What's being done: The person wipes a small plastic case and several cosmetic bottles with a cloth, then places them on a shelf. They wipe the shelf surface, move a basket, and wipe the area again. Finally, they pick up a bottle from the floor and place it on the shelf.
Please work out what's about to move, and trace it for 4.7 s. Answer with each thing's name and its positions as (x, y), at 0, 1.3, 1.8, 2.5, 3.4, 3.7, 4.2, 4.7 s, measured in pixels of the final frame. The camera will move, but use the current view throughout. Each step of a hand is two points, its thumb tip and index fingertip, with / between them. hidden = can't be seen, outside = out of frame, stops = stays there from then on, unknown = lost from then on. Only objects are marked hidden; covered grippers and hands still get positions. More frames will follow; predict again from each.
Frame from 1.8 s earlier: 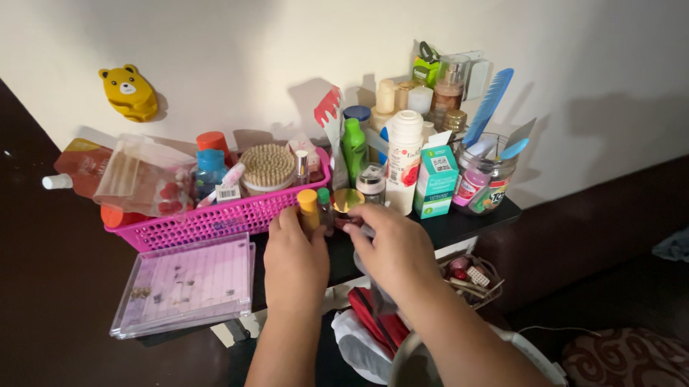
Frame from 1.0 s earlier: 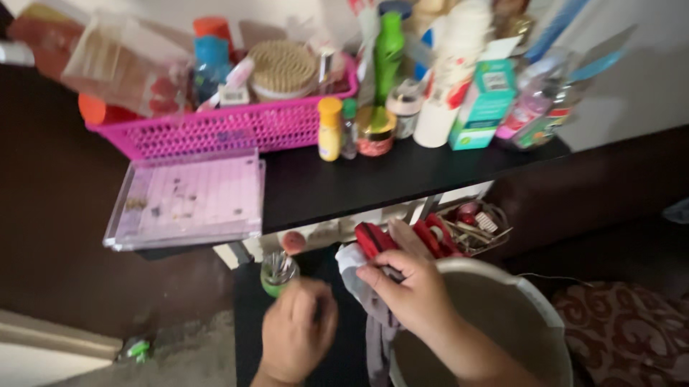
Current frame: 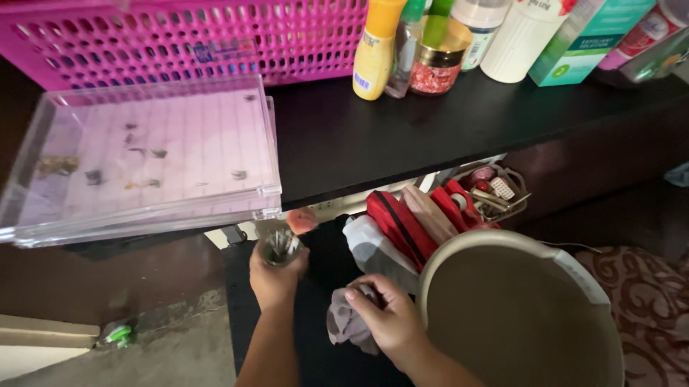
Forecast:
gray cleaning cloth: (349, 318) (377, 372) (440, 319) (415, 158) (512, 248) (513, 316) (489, 299) (472, 332)
green-labeled jar of makeup brushes: (280, 247) (352, 316) (398, 272) (333, 88) (334, 114) stops
left hand: (305, 251)/(269, 238) (395, 341)/(346, 281) (485, 313)/(384, 195) (419, 89)/outside (458, 349)/(476, 319) (458, 368)/(461, 343) (487, 333)/(473, 299) (459, 312)/(456, 315)
right hand: (351, 296)/(350, 291) (393, 266)/(343, 302) (461, 237)/(438, 217) (362, 173)/(401, 92) (526, 223)/(523, 215) (522, 304)/(516, 293) (505, 311)/(506, 281) (483, 327)/(490, 321)

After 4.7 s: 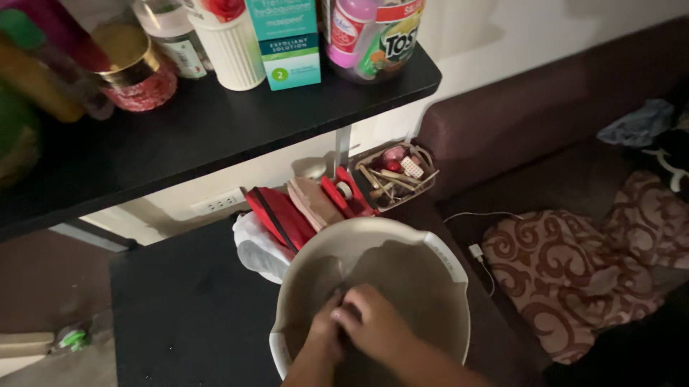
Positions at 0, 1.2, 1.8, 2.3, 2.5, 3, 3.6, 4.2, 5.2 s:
gray cleaning cloth: (347, 317) (353, 306) (348, 313) (349, 312) (348, 312) hidden hidden hidden (209, 380)
left hand: (345, 298)/(350, 300) (332, 284)/(352, 282) (336, 269)/(363, 262) (353, 272)/(359, 291) (353, 268)/(356, 289) (337, 271)/(348, 291) (310, 281)/(328, 291) (311, 283)/(327, 293) outside
right hand: (338, 314)/(348, 307) (365, 285)/(348, 276) (361, 312)/(334, 321) (336, 333)/(339, 321) (328, 334)/(333, 325) (336, 316)/(334, 305) (332, 329)/(337, 316) (320, 340)/(318, 310) (204, 382)/(229, 323)

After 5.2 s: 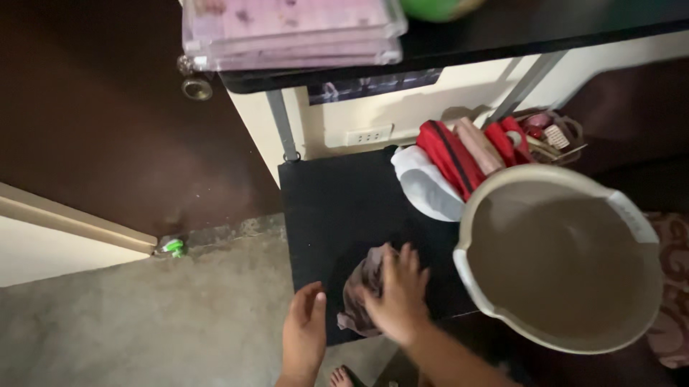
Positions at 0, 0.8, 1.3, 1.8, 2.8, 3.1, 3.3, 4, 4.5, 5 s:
gray cleaning cloth: (368, 288) (333, 298) (313, 194) (331, 190) (419, 253) (351, 290) (389, 286) (407, 256) (374, 252) (438, 274)
left hand: (320, 296)/(316, 287) (282, 289)/(285, 283) (279, 285)/(283, 278) (284, 279)/(287, 271) (300, 280)/(305, 273) (300, 279)/(303, 272) (288, 282)/(292, 274) (299, 281)/(300, 276) (328, 268)/(332, 261) (332, 264)/(336, 258)
right hand: (363, 289)/(389, 243) (308, 324)/(294, 291) (285, 198)/(278, 174) (283, 196)/(293, 163) (373, 235)/(398, 211) (319, 315)/(310, 287) (359, 295)/(357, 269) (379, 270)/(380, 242) (337, 262)/(335, 230) (398, 268)/(427, 243)

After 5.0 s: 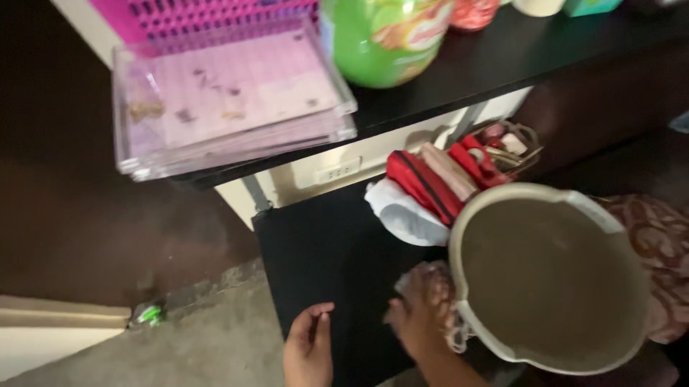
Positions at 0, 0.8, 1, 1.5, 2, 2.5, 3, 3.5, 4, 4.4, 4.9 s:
gray cleaning cloth: (433, 299) (418, 303) stops
small brown basket of cosmetics: (508, 146) (508, 146) (508, 146) (508, 146) (513, 150) (569, 147) (632, 134) (597, 145) (404, 227) (330, 250) (313, 239)
left hand: (325, 313)/(328, 306) (559, 201)/(555, 190) (577, 181)/(571, 169) (577, 162)/(566, 155) (556, 166)/(550, 160) (557, 167)/(548, 160) (562, 179)/(551, 171) (498, 203)/(484, 191) (352, 279)/(342, 258) (307, 312)/(287, 287) (291, 297)/(271, 274)
right hand: (393, 300)/(417, 269) (583, 207)/(582, 194) (578, 182)/(574, 175) (510, 183)/(504, 196) (505, 182)/(495, 182) (559, 183)/(545, 181) (617, 169)/(598, 166) (595, 183)/(570, 181) (424, 257)/(411, 250) (345, 273)/(333, 270) (321, 267)/(310, 263)

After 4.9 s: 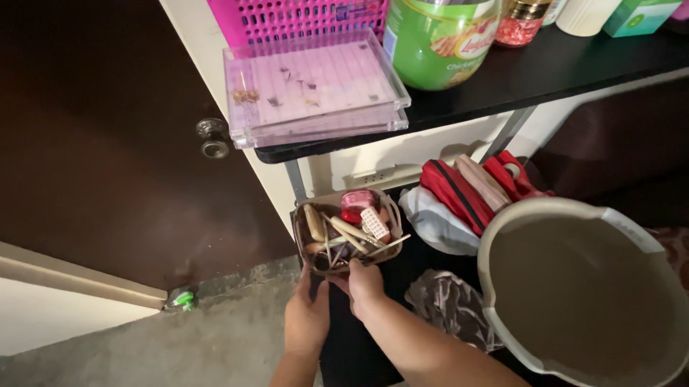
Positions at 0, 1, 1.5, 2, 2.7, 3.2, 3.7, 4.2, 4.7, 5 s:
gray cleaning cloth: (450, 309) (450, 309) (450, 309) hidden hidden hidden (481, 311) (526, 277) (542, 248) (524, 292)
beige plastic basin: (587, 296) (587, 296) (549, 296) (521, 299) (379, 361) (377, 346) (368, 312) stops
left hand: (324, 282)/(306, 259) (436, 292)/(430, 276) (474, 283)/(450, 265) (424, 303)/(407, 284) (287, 386)/(272, 368) (289, 372)/(274, 355) (425, 330)/(416, 297) (489, 289)/(479, 263) (461, 302)/(452, 256) (489, 282)/(482, 248)
right hand: (351, 260)/(341, 256) (530, 249)/(538, 231) (622, 273)/(634, 265) (604, 269)/(611, 259) (453, 305)/(456, 289) (446, 287)/(449, 271) (440, 322)/(448, 284) (511, 278)/(521, 251) (540, 246)/(532, 230) (505, 296)/(498, 278)

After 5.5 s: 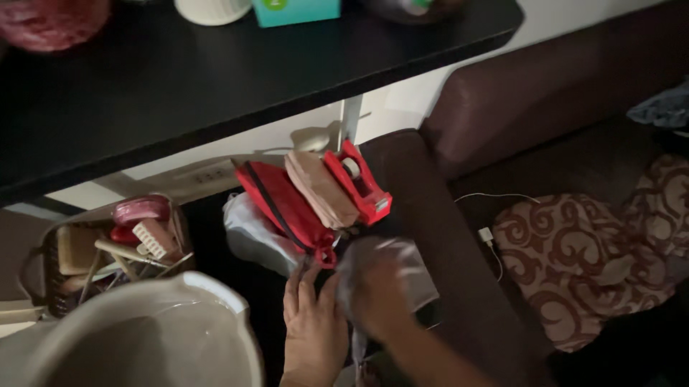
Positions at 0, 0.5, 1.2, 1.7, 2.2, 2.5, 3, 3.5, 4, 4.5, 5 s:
gray cleaning cloth: (388, 282) (380, 283) (375, 290) stops
white charger with cable: (486, 234) (486, 234) (486, 234) (486, 234) (493, 243) (523, 250) (610, 209) (407, 326) (277, 323) outside outside
left hand: (336, 307)/(333, 272) (338, 319)/(335, 282) (450, 345)/(461, 311) (525, 281)/(529, 257) (520, 271)/(518, 255) (516, 278)/(516, 259) (554, 252)/(551, 209) (404, 305)/(424, 298) (277, 371)/(263, 299) outside/(238, 339) outside
right hand: (362, 297)/(363, 282) (380, 284)/(368, 262) (487, 303)/(491, 291) (502, 280)/(509, 267) (493, 270)/(492, 273) (529, 257)/(521, 251) (573, 248)/(563, 242) (475, 263)/(462, 238) outside outside (279, 377)/(255, 369)

